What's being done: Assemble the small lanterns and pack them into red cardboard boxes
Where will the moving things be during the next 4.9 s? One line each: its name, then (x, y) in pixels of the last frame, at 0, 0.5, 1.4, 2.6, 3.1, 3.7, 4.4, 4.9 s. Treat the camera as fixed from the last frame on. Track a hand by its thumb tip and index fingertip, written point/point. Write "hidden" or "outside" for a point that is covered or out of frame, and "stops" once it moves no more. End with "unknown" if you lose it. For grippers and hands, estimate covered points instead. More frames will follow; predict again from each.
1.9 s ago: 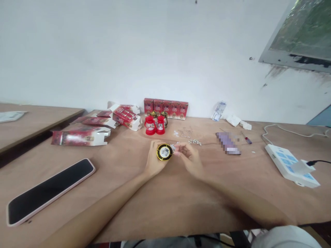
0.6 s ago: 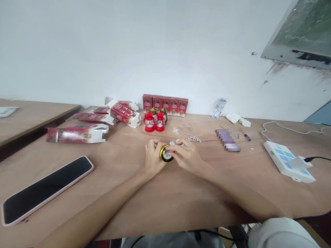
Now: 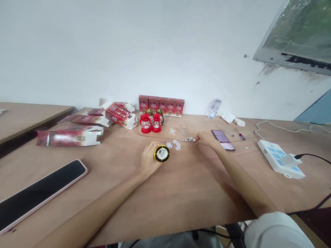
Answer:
white plastic battery cover: (178, 148) (178, 148) (178, 148) (178, 148) (178, 148) (178, 148) (173, 143) (162, 149)
silver button battery: hidden (196, 140) (162, 152) hidden hidden hidden hidden hidden
silver button battery: hidden hidden hidden (196, 137) (164, 151) hidden hidden hidden
left hand: (165, 154)/(164, 149) (165, 154)/(164, 149) (164, 153)/(163, 150) (165, 154)/(164, 149) (164, 152)/(164, 149) (165, 154)/(165, 150) (163, 152)/(159, 145) (164, 151)/(158, 145)
right hand: (198, 143)/(197, 142) (197, 142)/(196, 144) (165, 151)/(164, 152) (193, 136)/(193, 139) (166, 152)/(165, 154) (171, 141)/(172, 139) (174, 143)/(178, 145) (163, 153)/(162, 147)

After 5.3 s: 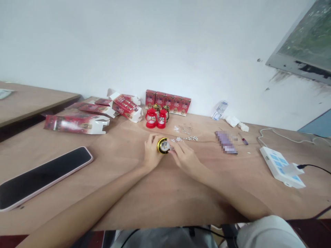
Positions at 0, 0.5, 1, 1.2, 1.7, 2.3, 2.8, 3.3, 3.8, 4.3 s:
gold mini lantern: (163, 145) (165, 146) (166, 147) (167, 148) (167, 147) (169, 151) (169, 150) (168, 150) (166, 146) (166, 147)
left hand: (165, 146)/(165, 140) (165, 147)/(166, 141) (166, 147)/(167, 142) (167, 147)/(167, 142) (166, 147)/(166, 141) (171, 150)/(169, 144) (169, 151)/(169, 144) (169, 152)/(170, 145) (166, 148)/(166, 141) (166, 148)/(166, 142)
right hand: (172, 150)/(165, 145) (170, 155)/(165, 153) (171, 154)/(167, 156) (172, 154)/(167, 155) (173, 153)/(168, 153) (168, 153)/(172, 143) (165, 159)/(168, 151) (166, 158)/(169, 153) (182, 129)/(180, 130) (178, 131)/(178, 131)

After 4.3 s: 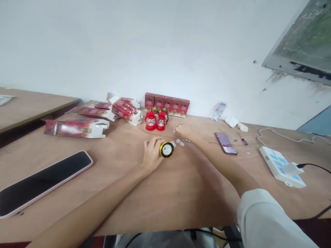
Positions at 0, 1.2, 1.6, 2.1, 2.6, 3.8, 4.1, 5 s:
thin wire lantern handle: hidden hidden hidden hidden hidden hidden (189, 130) (189, 140)
small clear plastic tab: hidden (174, 133) (172, 144) (169, 147) (168, 148) hidden hidden hidden
right hand: (178, 133)/(178, 132) (173, 133)/(170, 132) (175, 146)/(173, 146) (172, 150)/(170, 152) (171, 150)/(169, 150) (188, 138)/(189, 141) (190, 128)/(189, 129) (192, 135)/(192, 139)

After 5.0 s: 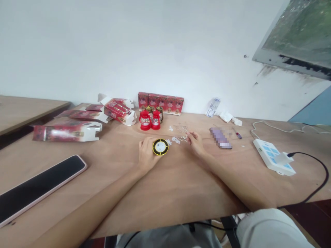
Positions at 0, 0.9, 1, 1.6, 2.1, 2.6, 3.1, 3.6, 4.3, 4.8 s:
gold mini lantern: (160, 147) (156, 141) (157, 141) (158, 142) (159, 144) (160, 144) (160, 143) (162, 145) (166, 141) (167, 141)
thin wire lantern handle: (184, 137) (172, 144) (174, 142) (175, 142) (175, 143) (174, 143) (174, 143) (176, 145) (180, 137) hidden
left hand: (164, 149)/(159, 141) (151, 136)/(150, 137) (151, 136)/(151, 138) (153, 137)/(153, 138) (153, 136)/(155, 138) (155, 137)/(155, 138) (157, 137)/(154, 137) (159, 139)/(157, 139) (161, 141)/(162, 140) (163, 141)/(161, 141)
right hand: (186, 133)/(187, 136) (179, 138)/(177, 140) (179, 136)/(177, 139) (179, 136)/(178, 138) (177, 137)/(176, 140) (176, 137)/(176, 141) (175, 137)/(176, 141) (173, 138)/(175, 143) (179, 131)/(179, 134) (182, 130)/(182, 131)

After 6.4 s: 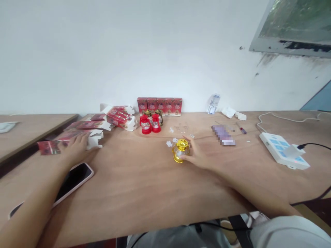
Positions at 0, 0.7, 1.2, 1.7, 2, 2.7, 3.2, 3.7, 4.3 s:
red cardboard box: (70, 143) (152, 114) (164, 123) (157, 118) (157, 119) (145, 117) hidden (143, 123) hidden
left hand: (99, 143)/(91, 135) (160, 125)/(156, 108) (171, 145)/(171, 122) (161, 134)/(161, 116) (160, 133)/(163, 118) (160, 127)/(153, 107) (158, 126)/(156, 116) (162, 130)/(150, 119) (165, 134)/(153, 125)
right hand: (179, 156)/(181, 136) (161, 117)/(154, 105) (177, 106)/(172, 102) (173, 114)/(165, 116) (169, 120)/(162, 115) (169, 110)/(169, 104) (163, 115)/(158, 112) (155, 124)/(159, 110) (155, 125)/(159, 110)

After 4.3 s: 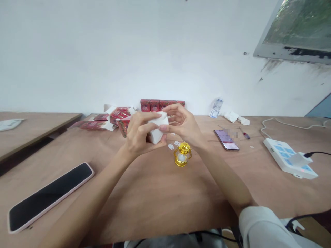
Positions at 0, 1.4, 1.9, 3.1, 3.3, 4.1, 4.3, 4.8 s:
gold mini lantern: (182, 154) (182, 154) (178, 158) (180, 112) (179, 116) (175, 117) (176, 118) (165, 119)
red cardboard box: (153, 127) (155, 120) (151, 119) (165, 139) (166, 140) (166, 135) (165, 135) (166, 128)
left hand: (169, 137)/(157, 127) (159, 126)/(140, 99) (155, 127)/(140, 109) (170, 138)/(157, 121) (173, 141)/(159, 121) (172, 139)/(161, 118) (172, 140)/(164, 118) (169, 133)/(159, 97)
right hand: (159, 128)/(163, 112) (171, 117)/(170, 100) (180, 156)/(176, 151) (182, 106)/(178, 96) (177, 112)/(171, 103) (172, 120)/(169, 110) (169, 124)/(168, 114) (186, 105)/(178, 95)

